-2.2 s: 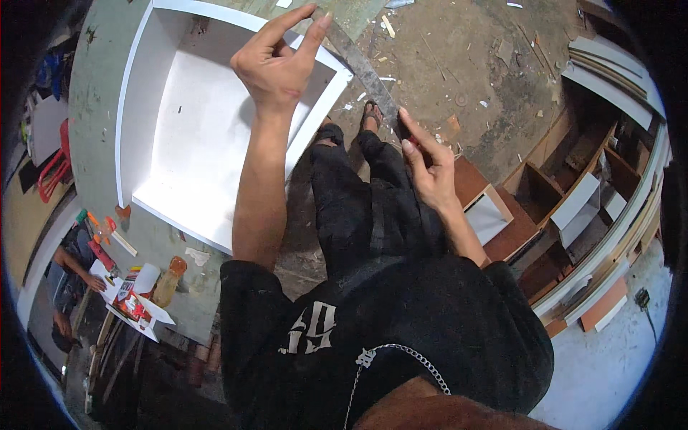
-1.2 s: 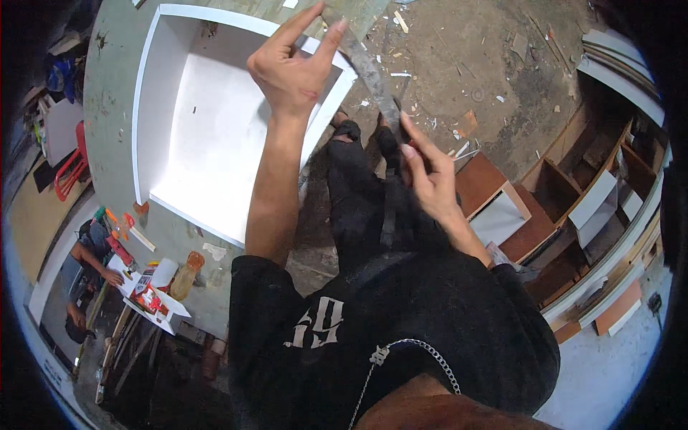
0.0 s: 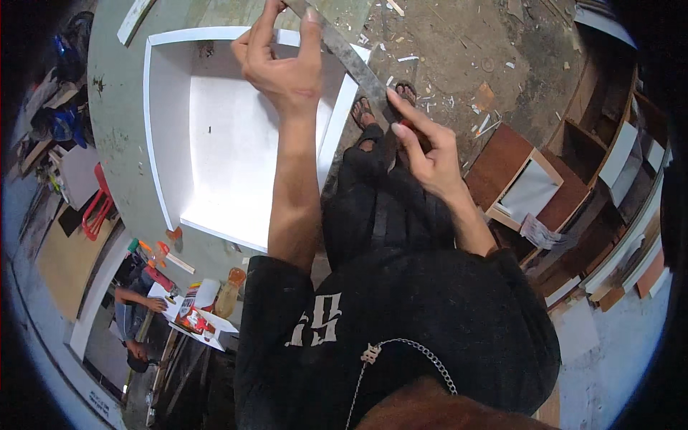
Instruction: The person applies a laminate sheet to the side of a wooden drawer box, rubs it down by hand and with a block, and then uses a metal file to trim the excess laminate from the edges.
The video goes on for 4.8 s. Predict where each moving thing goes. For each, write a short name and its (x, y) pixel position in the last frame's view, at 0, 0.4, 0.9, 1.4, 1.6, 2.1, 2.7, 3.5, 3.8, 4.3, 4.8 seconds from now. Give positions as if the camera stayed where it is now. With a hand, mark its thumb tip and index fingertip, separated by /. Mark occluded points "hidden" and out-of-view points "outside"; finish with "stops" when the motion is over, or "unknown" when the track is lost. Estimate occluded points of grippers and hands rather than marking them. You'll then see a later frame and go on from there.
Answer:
metal file with red handle: (363, 75) (373, 77) (369, 78) (356, 73) (369, 72) (377, 71) (349, 66) (350, 75) (374, 75) (351, 80) (330, 80)
left hand: (326, 17)/outside (336, 24)/outside (332, 24)/outside (318, 23)/outside (330, 17)/outside (316, 21)/outside (377, 133)/(330, 70) (299, 17)/(273, 2) (316, 20)/(292, 3) (303, 23)/(276, 5) (282, 22)/(252, 10)
right hand: (400, 129)/(394, 95) (406, 137)/(403, 105) (400, 133)/(400, 100) (394, 129)/(392, 95) (401, 131)/(398, 97) (403, 124)/(399, 89) (396, 121)/(385, 89) (397, 128)/(387, 98) (409, 130)/(403, 101) (394, 133)/(386, 102) (385, 128)/(376, 98)

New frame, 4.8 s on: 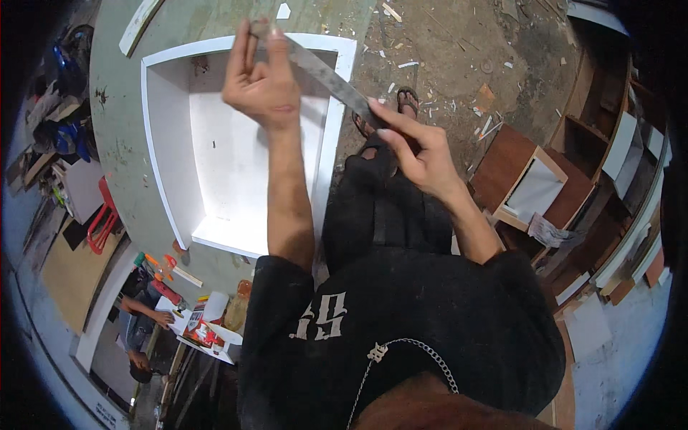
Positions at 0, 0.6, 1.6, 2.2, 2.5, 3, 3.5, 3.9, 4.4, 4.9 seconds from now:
metal file with red handle: (337, 86) (335, 89) (356, 99) (352, 113) (353, 108) (362, 119) (362, 128) (342, 130) (342, 131) (331, 134)
left hand: (286, 28)/(254, 17) (285, 28)/(250, 18) (306, 45)/(274, 26) (298, 52)/(250, 43) (296, 51)/(243, 48) (304, 56)/(279, 42) (307, 57)/(295, 47) (288, 64)/(269, 52) (282, 65)/(266, 48) (275, 66)/(263, 52)
right hand: (393, 133)/(383, 103) (386, 137)/(377, 108) (398, 152)/(391, 122) (387, 163)/(380, 134) (391, 162)/(384, 132) (394, 169)/(388, 141) (399, 179)/(393, 149) (383, 180)/(377, 151) (381, 181)/(373, 152) (374, 180)/(366, 151)

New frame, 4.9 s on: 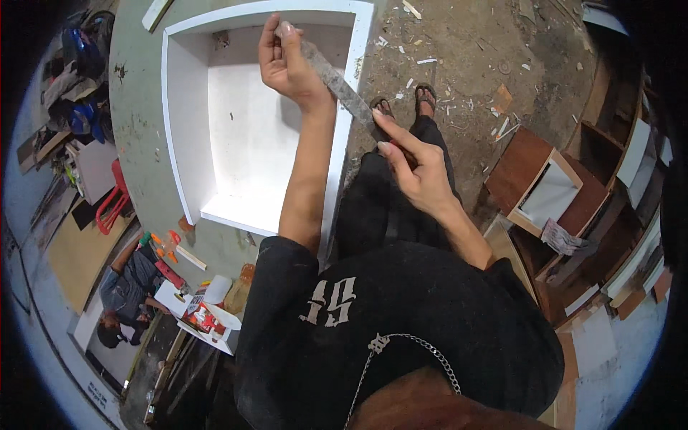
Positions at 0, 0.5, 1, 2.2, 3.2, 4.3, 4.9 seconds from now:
metal file with red handle: (348, 97) (342, 98) (360, 120) (366, 131) (343, 141) (343, 155) (363, 157)
left hand: (297, 30)/(285, 17) (289, 33)/(278, 19) (311, 51)/(301, 34) (311, 65)/(290, 46) (301, 87)/(288, 67) (299, 104)/(284, 82) (312, 112)/(296, 88)
right hand: (391, 149)/(383, 118) (385, 151)/(379, 119) (395, 168)/(391, 138) (404, 172)/(396, 143) (383, 185)/(376, 155) (387, 194)/(378, 166) (398, 201)/(390, 173)

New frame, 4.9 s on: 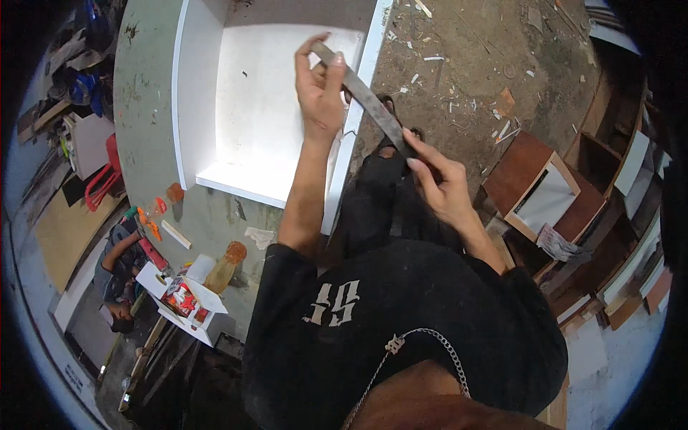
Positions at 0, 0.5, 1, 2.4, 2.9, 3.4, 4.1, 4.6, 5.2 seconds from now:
metal file with red handle: (378, 111) (369, 122) (372, 131) (348, 144) (347, 144) (342, 149) (359, 158) (357, 164) (332, 172)
left hand: (332, 59)/(318, 36) (325, 66)/(317, 44) (324, 79)/(311, 55) (322, 85)/(331, 70) (301, 88)/(312, 75) (292, 89)/(307, 82) (318, 112)/(334, 113) (322, 126)/(331, 122) (309, 135)/(318, 134)
right hand: (410, 163)/(405, 132) (403, 168)/(397, 139) (399, 179)/(394, 148) (380, 188)/(376, 159) (376, 191)/(372, 163) (377, 192)/(372, 163) (384, 202)/(380, 175) (382, 208)/(376, 182) (363, 212)/(358, 187)

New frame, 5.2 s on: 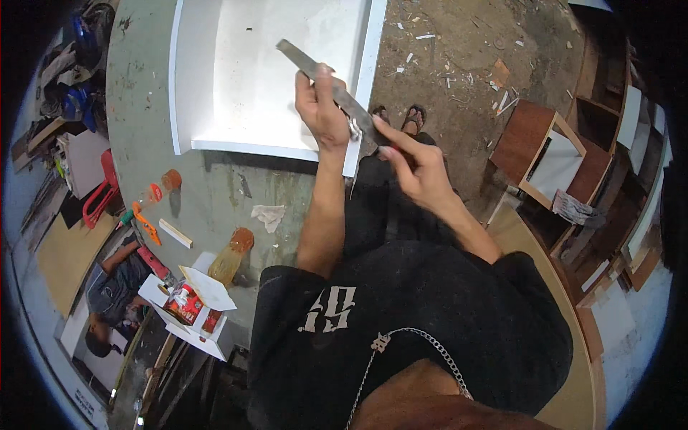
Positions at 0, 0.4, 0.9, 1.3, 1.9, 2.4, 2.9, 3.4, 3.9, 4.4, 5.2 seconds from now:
metal file with red handle: (351, 107) (365, 113) (356, 125) (361, 121) (361, 126) (345, 139) (341, 134) (343, 136) (342, 141) (337, 153) (338, 148)
left hand: (322, 69)/(331, 71) (328, 79)/(333, 80) (334, 82)/(337, 88) (312, 84)/(328, 88) (305, 85)/(322, 96) (292, 90)/(310, 102) (297, 90)/(313, 100) (300, 91)/(309, 102) (291, 93)/(305, 97) (291, 97)/(307, 100) (278, 91)/(297, 94)
right hand: (391, 152)/(382, 121) (396, 156)/(386, 128) (399, 165)/(387, 137) (402, 165)/(391, 136) (400, 166)/(389, 138) (386, 172)/(376, 144) (383, 175)/(372, 147) (384, 179)/(374, 150) (379, 183)/(369, 155) (367, 192)/(360, 164) (372, 186)/(363, 159)

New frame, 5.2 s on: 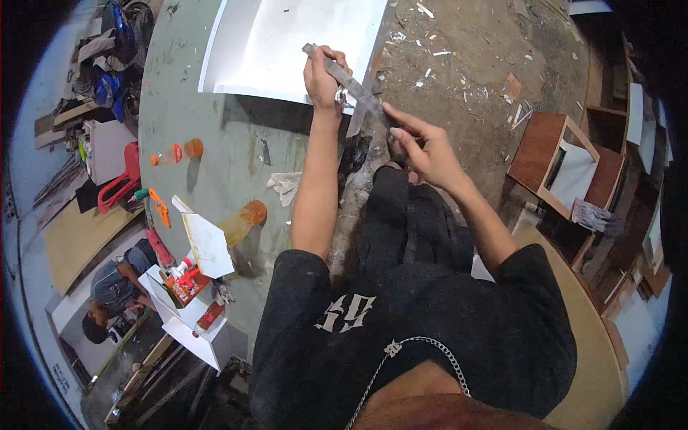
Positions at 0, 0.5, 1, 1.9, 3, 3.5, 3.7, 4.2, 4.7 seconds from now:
metal file with red handle: (364, 98) (364, 102) (364, 106) (358, 111) (379, 23) (377, 25) (410, 28) (510, 8) outside
left hand: (314, 46)/(330, 52) (316, 50)/(333, 56) (314, 49)/(331, 55) (307, 54)/(329, 52) (350, 114)/(347, 119) (323, 135)/(322, 129) (324, 147)/(327, 143) (446, 25)/(423, 15) outside
right hand: (396, 135)/(388, 109) (395, 142)/(387, 114) (393, 147)/(386, 120) (380, 156)/(377, 128) (366, 77)/(392, 71) (368, 74)/(388, 66) (402, 70)/(416, 69) (483, 55)/(498, 46) (540, 33)/(544, 25)

